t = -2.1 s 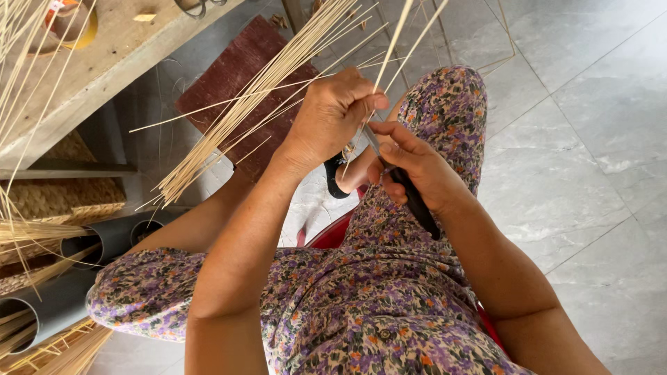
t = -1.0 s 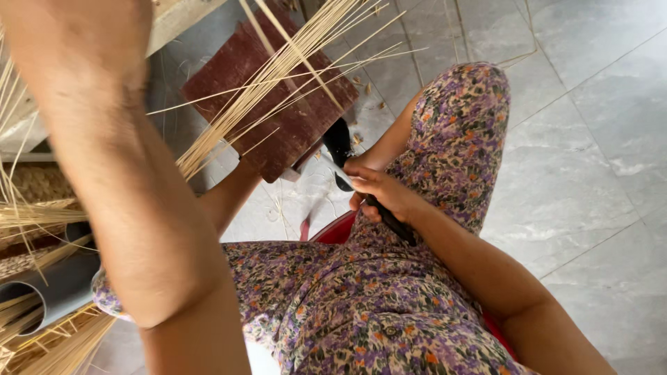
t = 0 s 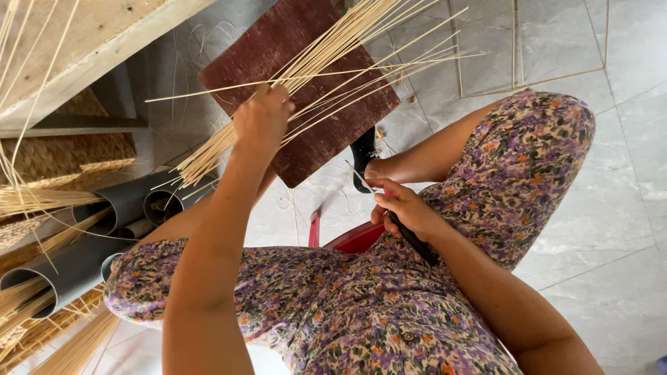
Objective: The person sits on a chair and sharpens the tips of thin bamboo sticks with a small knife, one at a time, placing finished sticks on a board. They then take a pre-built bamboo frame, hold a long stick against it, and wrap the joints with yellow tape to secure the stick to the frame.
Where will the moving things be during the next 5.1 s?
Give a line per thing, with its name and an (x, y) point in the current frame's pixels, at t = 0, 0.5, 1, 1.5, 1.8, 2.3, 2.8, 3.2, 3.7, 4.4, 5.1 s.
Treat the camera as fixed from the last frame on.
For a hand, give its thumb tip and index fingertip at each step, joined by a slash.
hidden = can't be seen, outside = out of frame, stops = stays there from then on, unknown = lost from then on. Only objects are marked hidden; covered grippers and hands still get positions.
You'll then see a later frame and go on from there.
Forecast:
black-handled knife: (390, 214) (387, 219) (385, 217) (385, 214) (382, 214) (385, 211) (381, 212) (383, 210) (384, 209) (416, 106) (500, 82)
thin bamboo stick: (313, 75) (300, 81) hidden hidden hidden hidden hidden hidden hidden hidden hidden
thin bamboo stick: hidden hidden hidden hidden hidden hidden hidden hidden hidden (348, 112) (363, 88)
left hand: (291, 101)/(284, 99) (308, 78)/(304, 75) (303, 108)/(300, 107) (297, 81)/(290, 82) (288, 94)/(286, 92) (307, 92)/(306, 85) (304, 74)/(298, 77) (303, 72)/(297, 78) (307, 78)/(303, 80) (333, 117)/(338, 111) (248, 125)/(250, 126)
right hand: (377, 197)/(367, 180) (372, 200)/(362, 184) (371, 198)/(361, 184) (373, 195)/(363, 181) (369, 194)/(359, 181) (371, 191)/(361, 177) (368, 193)/(358, 180) (370, 191)/(361, 177) (368, 189)/(360, 175) (406, 85)/(394, 84) (488, 60)/(486, 48)

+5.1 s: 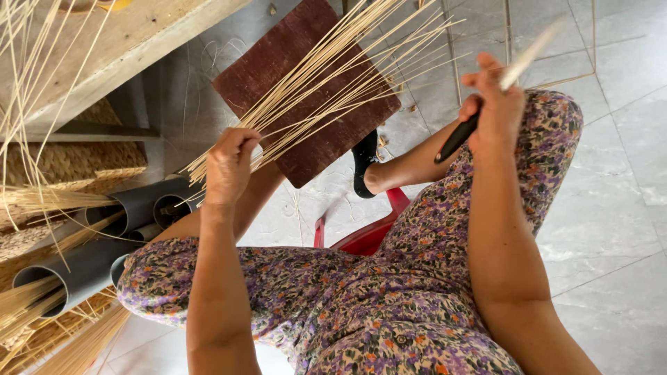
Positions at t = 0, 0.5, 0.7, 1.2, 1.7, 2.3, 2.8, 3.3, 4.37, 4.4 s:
black-handled knife: (496, 92) (426, 120) (412, 126) (407, 130) (403, 133) (389, 140) (384, 142) (382, 141) (478, 92) (490, 89)
thin bamboo stick: (365, 99) (327, 91) hidden hidden hidden hidden hidden hidden hidden hidden
thin bamboo stick: hidden hidden hidden hidden hidden hidden hidden (320, 85) (462, 80) (462, 80)
left hand: (255, 136)/(257, 137) (238, 145)/(236, 141) (284, 113)/(283, 109) (321, 87)/(313, 83) (320, 96)/(317, 100) (324, 93)/(318, 91) (319, 81)/(314, 87) (318, 80)/(317, 77) (305, 120)/(304, 115) (303, 120)/(302, 115)
right hand: (484, 71)/(482, 60) (408, 106)/(403, 98) (394, 113)/(390, 103) (389, 122)/(385, 111) (384, 121)/(380, 111) (369, 131)/(368, 119) (364, 131)/(362, 120) (360, 130)/(363, 100) (464, 74)/(456, 74) (474, 73)/(467, 74)

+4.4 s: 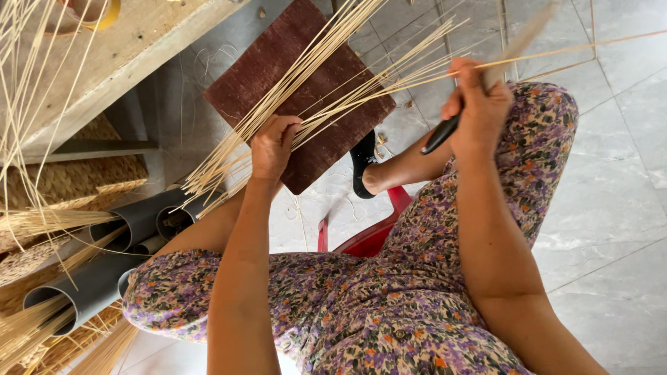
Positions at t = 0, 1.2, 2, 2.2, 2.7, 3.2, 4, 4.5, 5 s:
black-handled knife: (488, 79) (531, 83) (384, 164) (396, 180) (519, 91) (416, 68) (379, 111) stops
thin bamboo stick: (459, 72) (366, 49) (412, 38) (388, 33) (410, 104) (349, 88) hidden hidden hidden
left hand: (300, 121)/(299, 117) (286, 110)/(288, 110) (349, 122)/(353, 122) (338, 120)/(342, 118) (307, 147)/(309, 146) (208, 160)/(199, 152) (311, 59)/(302, 60) stops
right hand: (471, 63)/(463, 65) (519, 64)/(511, 48) (368, 164)/(376, 168) (380, 175)/(376, 179) (501, 70)/(487, 72) (391, 52)/(385, 60) (354, 93)/(347, 97) (351, 101)/(344, 105) (355, 101)/(347, 103)

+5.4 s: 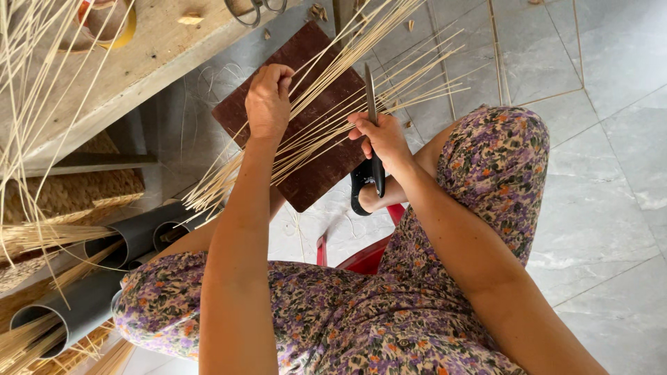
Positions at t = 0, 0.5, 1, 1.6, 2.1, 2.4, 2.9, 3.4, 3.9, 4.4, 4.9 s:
black-handled knife: (374, 129) (400, 100) (513, 64) (514, 75) (549, 74) (475, 137) (497, 167) (443, 241) stops
thin bamboo stick: (292, 77) (300, 100) (360, 94) (347, 98) (303, 130) (288, 180) (364, 214) (414, 201) (422, 203) stops
left hand: (290, 71)/(289, 66) (320, 86)/(320, 86) (272, 131)/(274, 126) (171, 166)/(174, 159) (85, 193)/(82, 183) (57, 213)/(59, 196) (364, 194)/(357, 183) (423, 208)/(420, 193) (426, 207)/(422, 194) (430, 207)/(425, 196) (431, 204)/(428, 198)
right hand: (354, 113)/(345, 115) (384, 92)/(375, 79) (516, 36)/(502, 39) (522, 44)/(515, 39) (548, 47)/(548, 44) (466, 114)/(464, 115) (519, 166)/(478, 123) (461, 243)/(431, 182) (460, 248)/(436, 190) (460, 248)/(437, 189) (455, 247)/(431, 191)

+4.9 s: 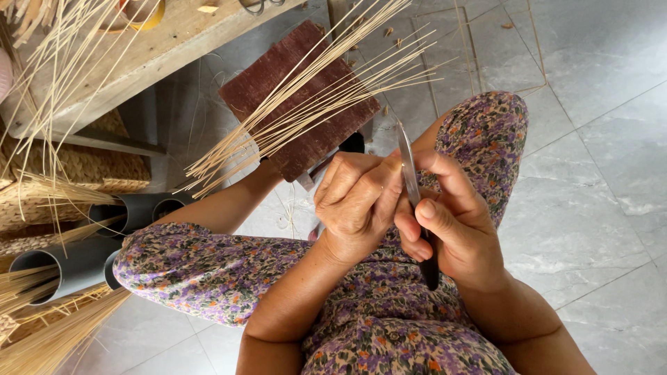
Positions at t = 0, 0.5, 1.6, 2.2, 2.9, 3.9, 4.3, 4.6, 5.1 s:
thin bamboo stick: (400, 166) (410, 160) (407, 161) (407, 160) (408, 164) (410, 160) (410, 157) (405, 151) (401, 152)
left hand: (406, 167)/(400, 154) (406, 167)/(409, 150) (409, 168)/(407, 150) (408, 164)/(405, 148) (410, 168)/(407, 153) (411, 165)/(411, 152) (411, 164)/(411, 153) (405, 159)/(405, 149) (398, 156)/(397, 157)
right hand: (427, 204)/(407, 159) (442, 195)/(421, 148) (442, 205)/(417, 154) (438, 205)/(415, 155) (440, 210)/(421, 159) (442, 199)/(423, 151) (438, 192)/(418, 153) (433, 186)/(415, 143) (435, 187)/(419, 149)

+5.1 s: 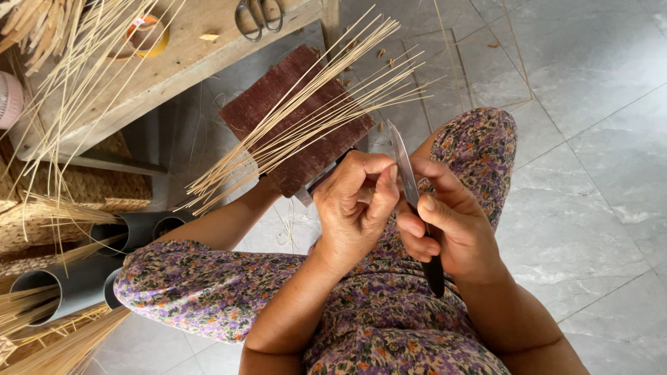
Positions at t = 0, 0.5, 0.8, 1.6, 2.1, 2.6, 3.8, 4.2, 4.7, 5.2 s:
black-handled knife: (415, 206) (409, 203) (402, 202) (409, 204) (409, 205) (400, 204) (402, 157) (423, 151) (396, 161) (512, 126)
thin bamboo stick: (395, 166) (396, 162) (388, 166) (388, 165) (390, 169) (380, 167) (345, 176) (318, 182) (404, 122) (355, 152)
left hand: (392, 170)/(391, 171) (397, 170)/(391, 161) (391, 168)/(381, 164) (384, 164)/(376, 166) (383, 169)/(382, 161) (374, 164)/(373, 165) (269, 219)/(291, 210) (92, 237)/(42, 218) (369, 187)/(376, 170) (311, 211)/(329, 211)
right hand: (429, 199)/(412, 163) (414, 204)/(404, 164) (403, 205)/(395, 165) (417, 200)/(403, 159) (419, 197)/(402, 160) (405, 200)/(393, 157) (401, 170)/(397, 135) (418, 161)/(420, 131) (395, 174)/(396, 136) (506, 117)/(518, 82)

